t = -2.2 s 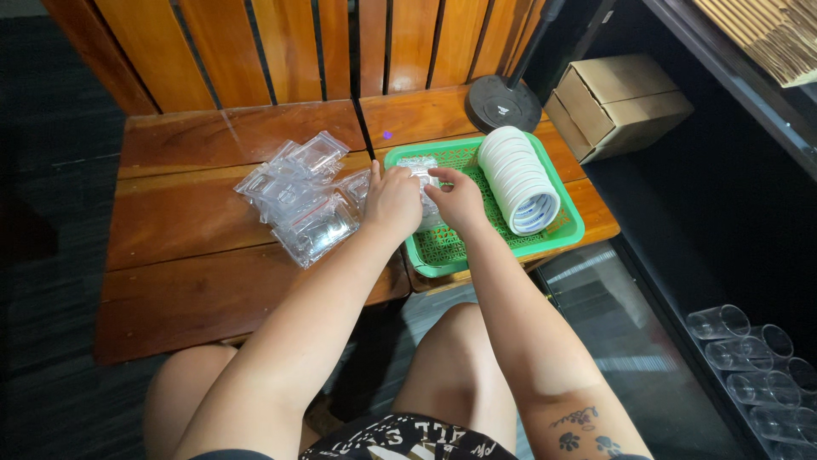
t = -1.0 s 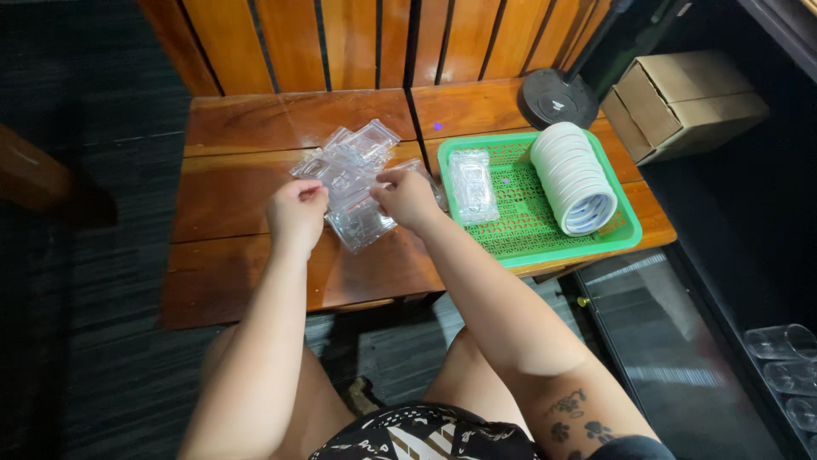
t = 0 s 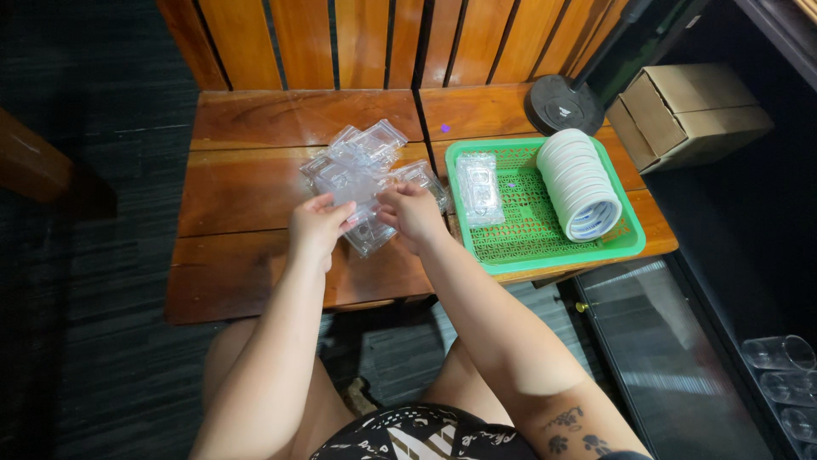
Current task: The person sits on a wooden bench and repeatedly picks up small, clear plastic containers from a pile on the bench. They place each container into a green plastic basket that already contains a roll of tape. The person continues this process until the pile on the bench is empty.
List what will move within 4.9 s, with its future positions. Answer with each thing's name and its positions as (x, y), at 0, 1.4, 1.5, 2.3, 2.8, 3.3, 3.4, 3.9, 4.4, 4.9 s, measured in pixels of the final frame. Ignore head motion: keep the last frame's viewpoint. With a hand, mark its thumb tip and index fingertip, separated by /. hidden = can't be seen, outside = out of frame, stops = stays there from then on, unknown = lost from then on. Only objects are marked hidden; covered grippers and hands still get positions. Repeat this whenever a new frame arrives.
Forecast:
clear plastic container: (360, 197) (532, 178) (532, 179) (512, 184) (513, 187) (517, 198) stops
left hand: (355, 201)/(330, 197) (515, 231)/(517, 195) (515, 228)/(522, 198) (517, 212)/(514, 224) (508, 232)/(502, 219) (475, 251)/(471, 224) (469, 257)/(468, 224) (466, 258)/(466, 224) (459, 240)/(458, 219) (355, 145)/(356, 142)
right hand: (378, 195)/(382, 194) (544, 197)/(552, 189) (544, 196)/(551, 185) (525, 203)/(514, 191) (515, 206)/(513, 191) (482, 209)/(483, 195) (473, 220)/(467, 212) (469, 222)/(463, 213) (474, 192)/(474, 188) (400, 162)/(399, 161)

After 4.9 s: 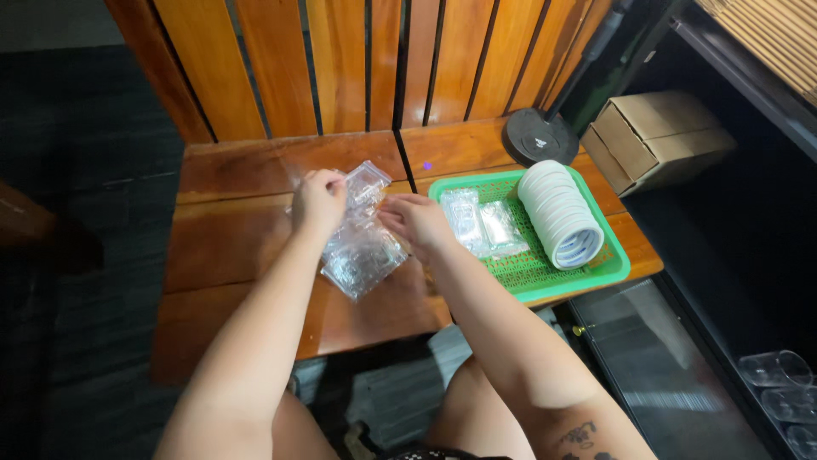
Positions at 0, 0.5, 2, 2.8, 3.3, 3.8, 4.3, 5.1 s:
clear plastic container: (361, 185) (363, 186) (488, 200) (499, 210) (500, 215) (506, 222) stops
left hand: (341, 187)/(342, 183) (347, 186)/(352, 181) (489, 240)/(490, 223) (506, 239)/(500, 247) (508, 248)/(498, 260) (474, 265)/(474, 255) (337, 278)/(333, 275) (351, 289)/(344, 287)
right hand: (385, 201)/(385, 200) (370, 190)/(376, 193) (510, 220)/(515, 210) (519, 222)/(512, 216) (515, 233)/(507, 226) (496, 221)/(498, 206) (409, 251)/(410, 241) (391, 255)/(398, 245)

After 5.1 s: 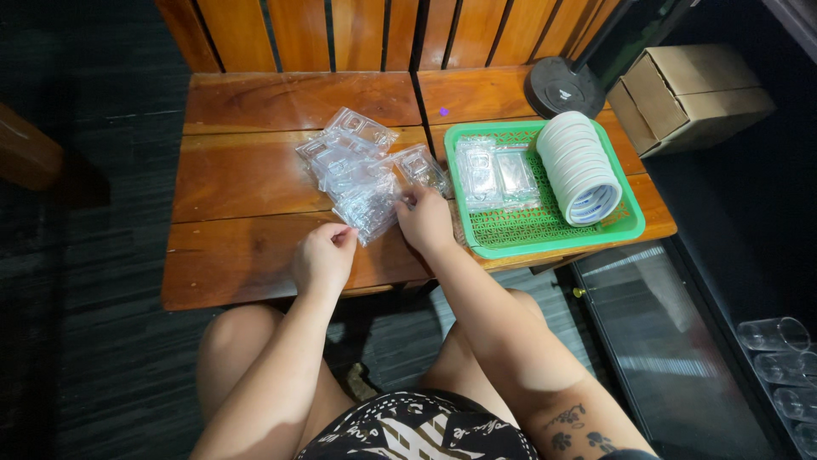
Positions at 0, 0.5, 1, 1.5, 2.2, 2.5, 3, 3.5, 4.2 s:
clear plastic container: (370, 211) (370, 213) (373, 217) (388, 230) (518, 184) (526, 169) (519, 172) stops
left hand: (355, 234)/(348, 232) (355, 231)/(345, 224) (348, 232)/(339, 222) (358, 218)/(354, 212) (498, 145)/(499, 138) (508, 138)/(519, 137) (510, 147)/(510, 151) (516, 153)/(509, 159) (415, 148)/(418, 140)
right hand: (397, 203)/(404, 195) (393, 214)/(399, 208) (398, 220)/(407, 215) (402, 233)/(413, 199) (521, 211)/(544, 182) (528, 193)/(534, 186) (520, 186)/(523, 178) (510, 192)/(517, 181) (492, 192)/(492, 183)

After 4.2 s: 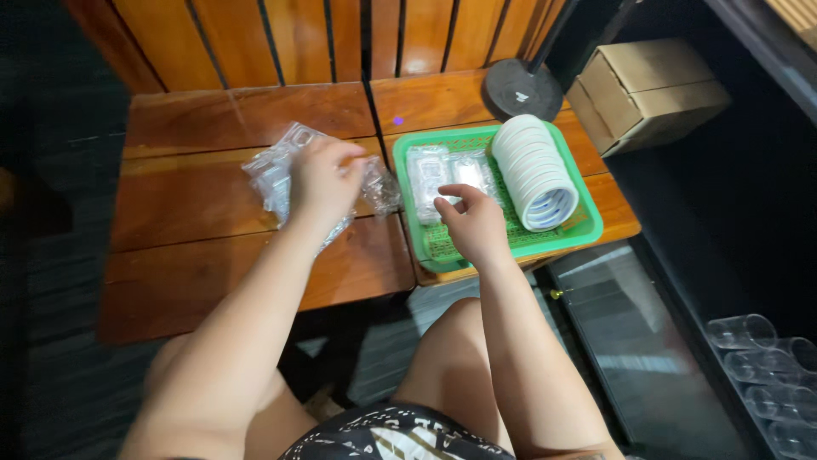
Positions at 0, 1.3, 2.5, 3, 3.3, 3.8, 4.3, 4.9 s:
clear plastic container: hidden (315, 228) (314, 234) (410, 200) (462, 180) (477, 175) stops
left hand: (359, 160)/(361, 152) (304, 241)/(298, 240) (280, 239)/(290, 225) (392, 182)/(402, 164) (446, 155)/(453, 143) (466, 142)/(472, 141) (471, 149)/(466, 157) (453, 169)/(453, 154)
right hand: (441, 201)/(442, 192) (338, 214)/(347, 206) (349, 240)/(344, 232) (438, 236)/(437, 219) (472, 220)/(473, 198) (478, 200)/(486, 183) (470, 202)/(478, 188) (473, 204)/(487, 182)

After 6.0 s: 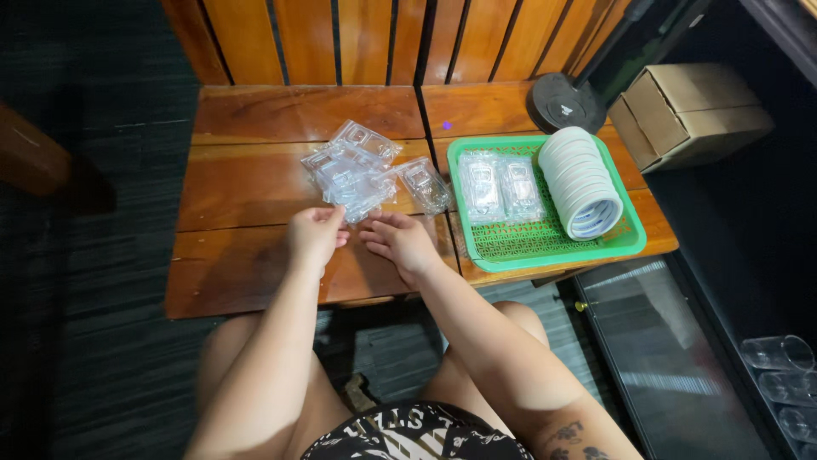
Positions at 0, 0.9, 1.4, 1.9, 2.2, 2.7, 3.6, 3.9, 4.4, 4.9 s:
clear plastic container: (359, 194) (381, 201) (391, 218) (389, 225) (387, 230) (389, 227) (478, 181) (521, 175) stops
left hand: (342, 208)/(338, 213) (380, 226)/(374, 232) (369, 219)/(343, 214) (374, 234)/(351, 222) (368, 228)/(356, 227) (376, 234)/(362, 221) (459, 211)/(449, 194) (509, 204)/(505, 192) (520, 194)/(517, 181) (515, 201)/(511, 190)
right hand: (372, 223)/(369, 215) (379, 212)/(394, 210) (399, 239)/(411, 227) (397, 249)/(413, 230) (399, 240)/(411, 230) (395, 243)/(410, 225) (480, 208)/(487, 193) (529, 199)/(535, 186) (535, 191)/(533, 180) (530, 197)/(525, 188)

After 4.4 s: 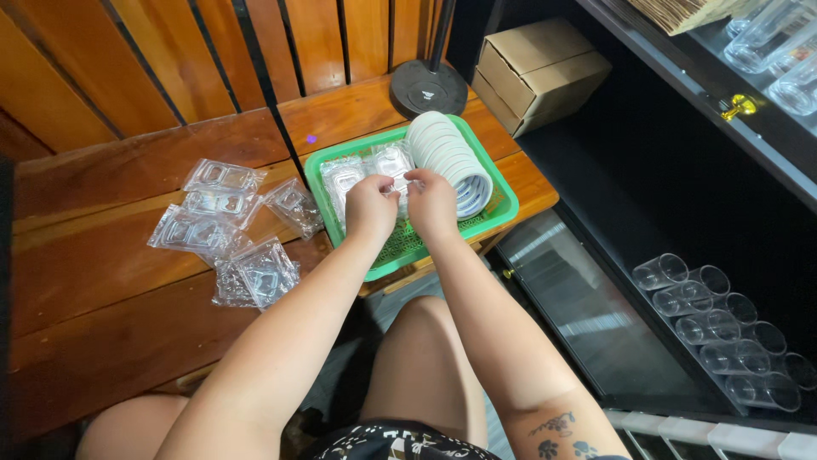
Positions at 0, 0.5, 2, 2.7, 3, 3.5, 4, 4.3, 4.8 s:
clear plastic container: (267, 272) (267, 272) (281, 269) (284, 270) (284, 271) (285, 270) (283, 268) (291, 247) (362, 196)
left hand: (396, 193)/(390, 181) (395, 201)/(389, 191) (255, 264)/(250, 248) (263, 264)/(259, 252) (265, 263)/(260, 250) (268, 257)/(267, 246) (265, 250)/(270, 239) (271, 222)/(270, 217) (343, 193)/(336, 176)
right hand: (411, 186)/(405, 176) (408, 193)/(402, 185) (278, 321)/(278, 289) (274, 308)/(273, 289) (278, 307)/(274, 290) (283, 306)/(278, 289) (285, 302)/(278, 289) (305, 287)/(294, 260) (375, 219)/(383, 204)

